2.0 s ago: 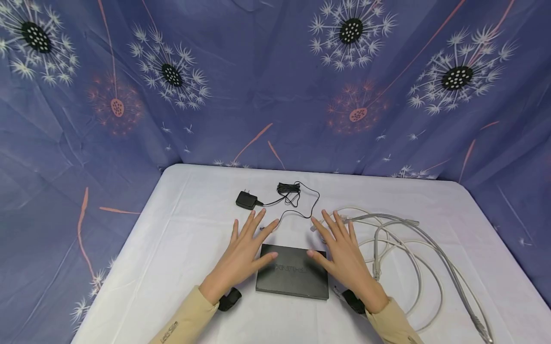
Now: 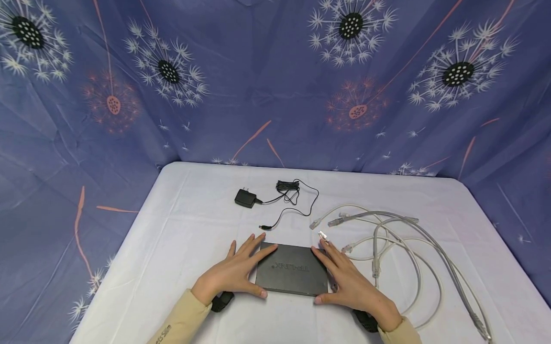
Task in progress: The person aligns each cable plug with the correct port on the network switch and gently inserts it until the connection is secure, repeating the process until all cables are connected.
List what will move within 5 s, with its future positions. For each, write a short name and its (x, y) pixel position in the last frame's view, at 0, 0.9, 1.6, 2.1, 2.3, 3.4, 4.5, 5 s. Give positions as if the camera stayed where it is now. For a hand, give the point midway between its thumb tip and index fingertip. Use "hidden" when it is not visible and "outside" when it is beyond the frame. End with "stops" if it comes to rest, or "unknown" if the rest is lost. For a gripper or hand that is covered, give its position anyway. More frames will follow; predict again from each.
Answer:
dark gray network switch: (293, 269) (292, 269) (296, 261) (297, 255) (297, 253) (295, 238) (292, 231) (285, 233)
right hand: (319, 275) (319, 273) (323, 265) (327, 262) (328, 260) (327, 251) (319, 251) (310, 254)

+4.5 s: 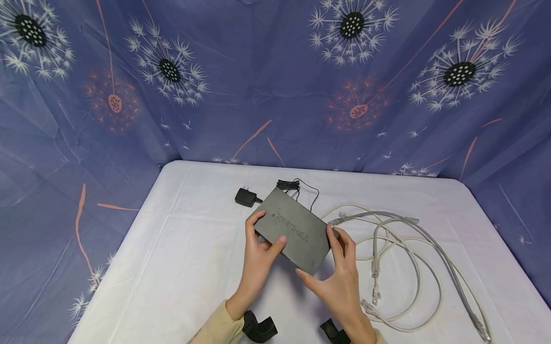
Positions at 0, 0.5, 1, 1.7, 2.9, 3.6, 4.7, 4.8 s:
dark gray network switch: (292, 230) (284, 232) (277, 238) (270, 242) (255, 249) (249, 253) (247, 259) (247, 259)
left hand: (279, 225) (273, 222) (267, 225) (262, 224) (248, 230) (240, 234) (238, 239) (238, 239)
right hand: (319, 250) (310, 253) (306, 254) (299, 264) (304, 238) (296, 227) (282, 227) (282, 228)

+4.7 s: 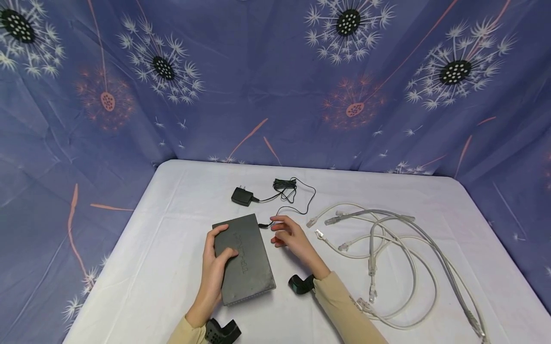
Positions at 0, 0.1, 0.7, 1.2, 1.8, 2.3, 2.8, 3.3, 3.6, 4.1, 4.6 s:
dark gray network switch: (244, 259) (244, 259) (245, 261) (247, 263) (253, 264) (258, 265) (261, 267) stops
left hand: (235, 239) (235, 239) (236, 241) (238, 242) (245, 242) (250, 243) (255, 244) (260, 245) stops
right hand: (279, 227) (278, 227) (279, 227) (285, 225) (297, 223) (303, 225) (304, 225) (302, 224) (303, 224) (302, 226) (298, 228)

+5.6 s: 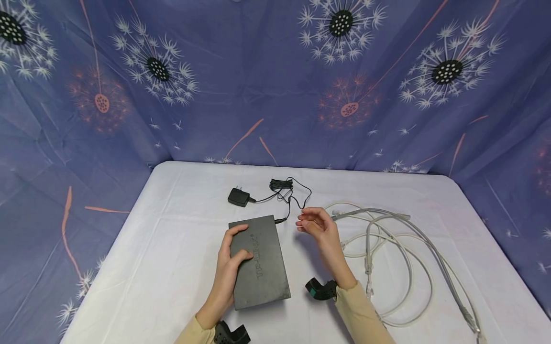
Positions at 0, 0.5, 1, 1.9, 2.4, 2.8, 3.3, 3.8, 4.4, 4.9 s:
right hand: (307, 217) (325, 216) (323, 219) (317, 219) (317, 220) (320, 219) (318, 224) (316, 230) (314, 228) (307, 228)

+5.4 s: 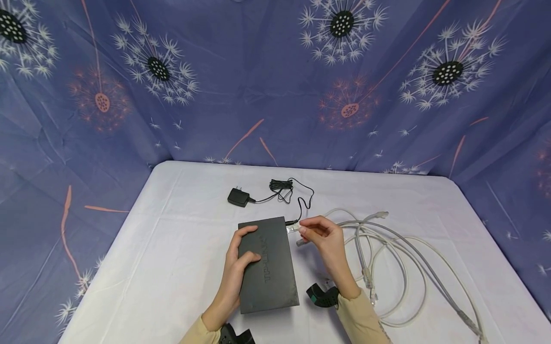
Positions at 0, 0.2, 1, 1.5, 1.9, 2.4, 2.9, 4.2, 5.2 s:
right hand: (305, 227) (305, 226) (302, 227) (302, 227) (301, 225) (300, 224) (300, 222) (327, 226) (321, 236)

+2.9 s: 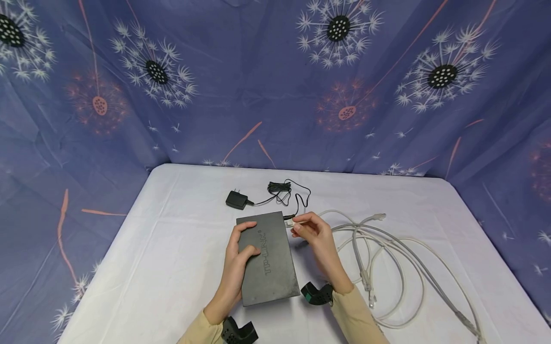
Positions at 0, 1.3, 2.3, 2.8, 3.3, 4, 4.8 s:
right hand: (299, 224) (326, 228) (320, 238) (318, 239) (318, 240) (324, 238) (326, 232)

